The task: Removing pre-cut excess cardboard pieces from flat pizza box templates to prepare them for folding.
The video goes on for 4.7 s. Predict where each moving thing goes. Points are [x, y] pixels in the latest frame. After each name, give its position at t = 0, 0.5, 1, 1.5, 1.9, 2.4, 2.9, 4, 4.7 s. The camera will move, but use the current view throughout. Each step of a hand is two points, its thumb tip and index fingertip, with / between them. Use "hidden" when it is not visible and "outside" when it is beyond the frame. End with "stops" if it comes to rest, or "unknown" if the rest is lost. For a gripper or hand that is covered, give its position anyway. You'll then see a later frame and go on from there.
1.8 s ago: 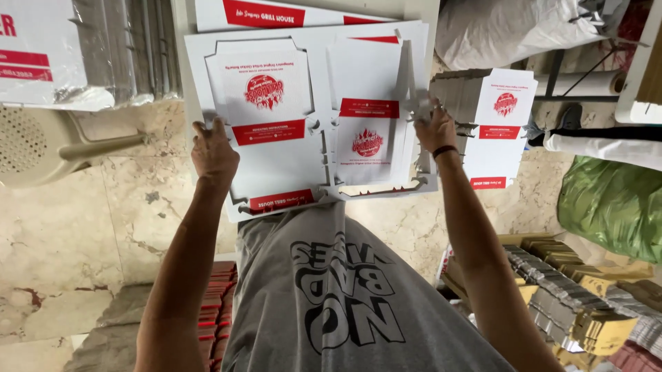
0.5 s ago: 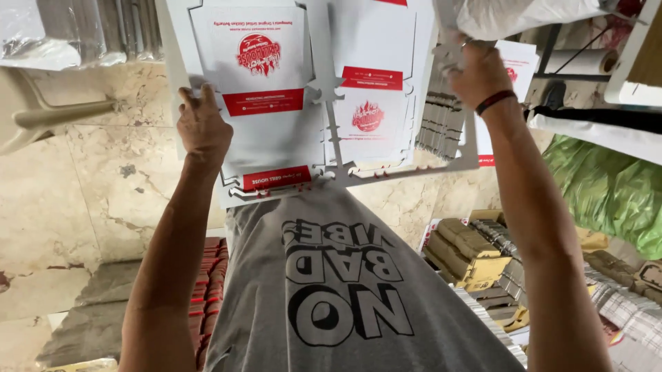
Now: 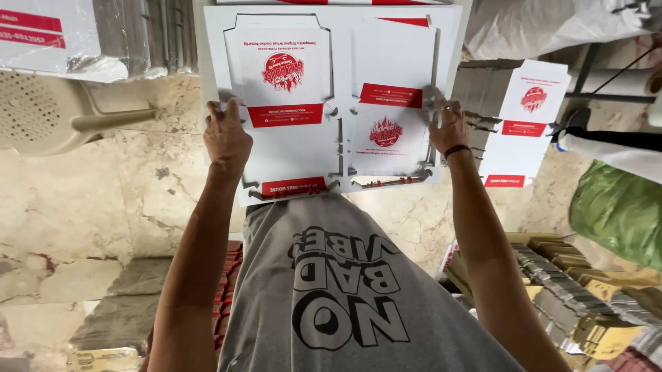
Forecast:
white cardboard offcut frame: [340, 105] [341, 105] [342, 108] [347, 106] [345, 109] [348, 105] [360, 102] [350, 108] [349, 110]
left hand: [232, 134]/[237, 107] [229, 131]/[237, 110] [237, 122]/[242, 100] [231, 130]/[244, 103] [229, 129]/[244, 103] [222, 112]/[238, 90] [186, 120]/[224, 81] [240, 127]/[244, 98] [236, 138]/[246, 96]
right hand: [431, 121]/[434, 91] [439, 120]/[437, 104] [436, 117]/[435, 96] [440, 121]/[439, 96] [444, 120]/[442, 100] [466, 109]/[463, 92] [492, 125]/[474, 101] [444, 121]/[436, 100] [442, 124]/[435, 102]

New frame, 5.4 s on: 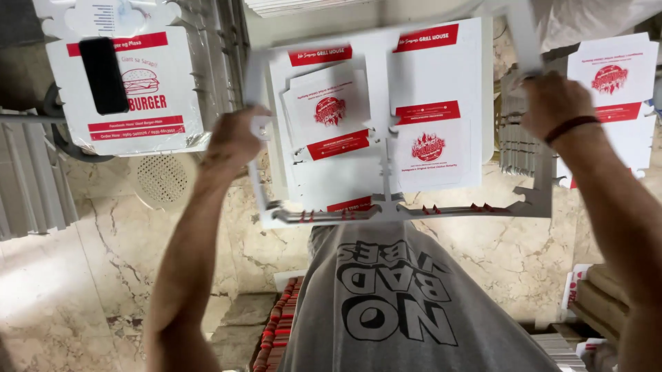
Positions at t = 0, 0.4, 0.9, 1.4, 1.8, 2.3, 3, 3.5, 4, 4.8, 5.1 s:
white cardboard offcut frame: [381, 122] [390, 116] [384, 129] [384, 125] [382, 132] [378, 130] outside outside outside outside outside
left hand: [262, 148]/[275, 118] [271, 146]/[279, 120] [290, 152]/[299, 130] [280, 149]/[290, 123] [286, 148]/[300, 126] [286, 146]/[296, 127] outside outside outside outside outside
right hand: [525, 117]/[523, 95] [519, 128]/[504, 100] [484, 133]/[473, 115] [516, 132]/[496, 109] [489, 134]/[474, 112] [493, 132]/[479, 111] outside outside outside outside outside

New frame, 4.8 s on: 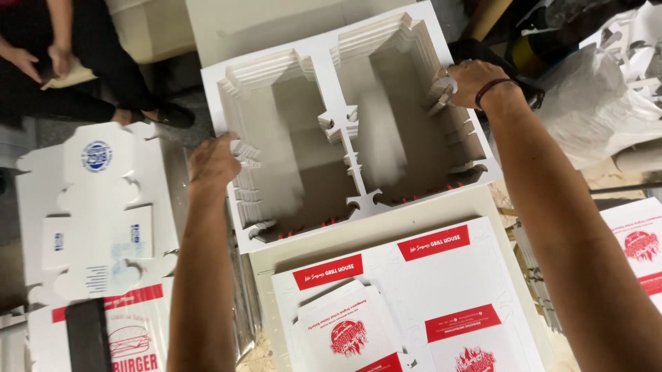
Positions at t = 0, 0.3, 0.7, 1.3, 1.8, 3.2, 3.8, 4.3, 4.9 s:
cut-out red and white box blanks: [354, 346] [354, 346] [359, 355] [364, 334] [367, 360] outside outside [653, 275] [649, 264]
left hand: [226, 163]/[237, 138] [207, 182]/[139, 148] outside outside [347, 321]/[344, 282] [361, 365]/[358, 328] [650, 230]/[654, 212] [615, 233]/[618, 204] [598, 238]/[622, 199]
right hand: [451, 100]/[439, 78] [489, 113]/[508, 87] outside outside outside outside outside outside outside

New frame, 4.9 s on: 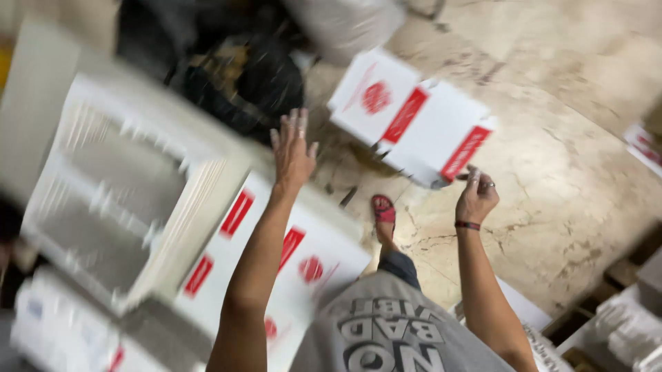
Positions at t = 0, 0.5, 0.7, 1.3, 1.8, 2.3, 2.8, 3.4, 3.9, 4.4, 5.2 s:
printed two-template cardboard sheets: [274, 274] [272, 264] [271, 268] [266, 273] [264, 276] [264, 275] [260, 276] [280, 288] [249, 351] outside hidden
left hand: [315, 149]/[301, 112] [265, 361]/[253, 361] [263, 371]/[252, 366] outside/[249, 371] outside outside/[247, 368] [259, 371]/[250, 364] outside/[252, 368] outside outside unknown
right hand: [474, 170]/[469, 167] [356, 239]/[361, 232] [360, 235]/[367, 230] [359, 237]/[364, 227] [359, 242]/[364, 229] [344, 242]/[356, 233] [333, 265]/[338, 251] [362, 294]/[372, 283] [351, 337]/[339, 305] [218, 315]/[238, 299] unknown

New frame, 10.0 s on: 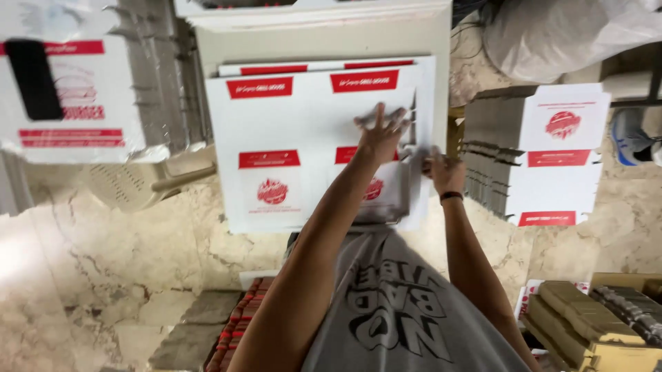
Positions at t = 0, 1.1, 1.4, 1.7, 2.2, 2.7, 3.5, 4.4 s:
printed two-template cardboard sheets: [319, 153] [321, 151] [323, 153] [330, 151] [323, 155] [307, 161] [327, 158] [333, 154]
left hand: [387, 146]/[403, 123] [301, 214]/[305, 175] [292, 217]/[298, 173] [286, 214]/[291, 175] [269, 215]/[289, 174] [252, 196]/[245, 165] [232, 189]/[248, 200] [232, 168]/[250, 185]
right hand: [425, 148]/[426, 162] [315, 222]/[322, 236] [294, 226]/[297, 229] [291, 225]/[293, 239] [237, 225]/[239, 239] [232, 230]/[237, 238] [250, 198]/[263, 207] [242, 166]/[260, 187]

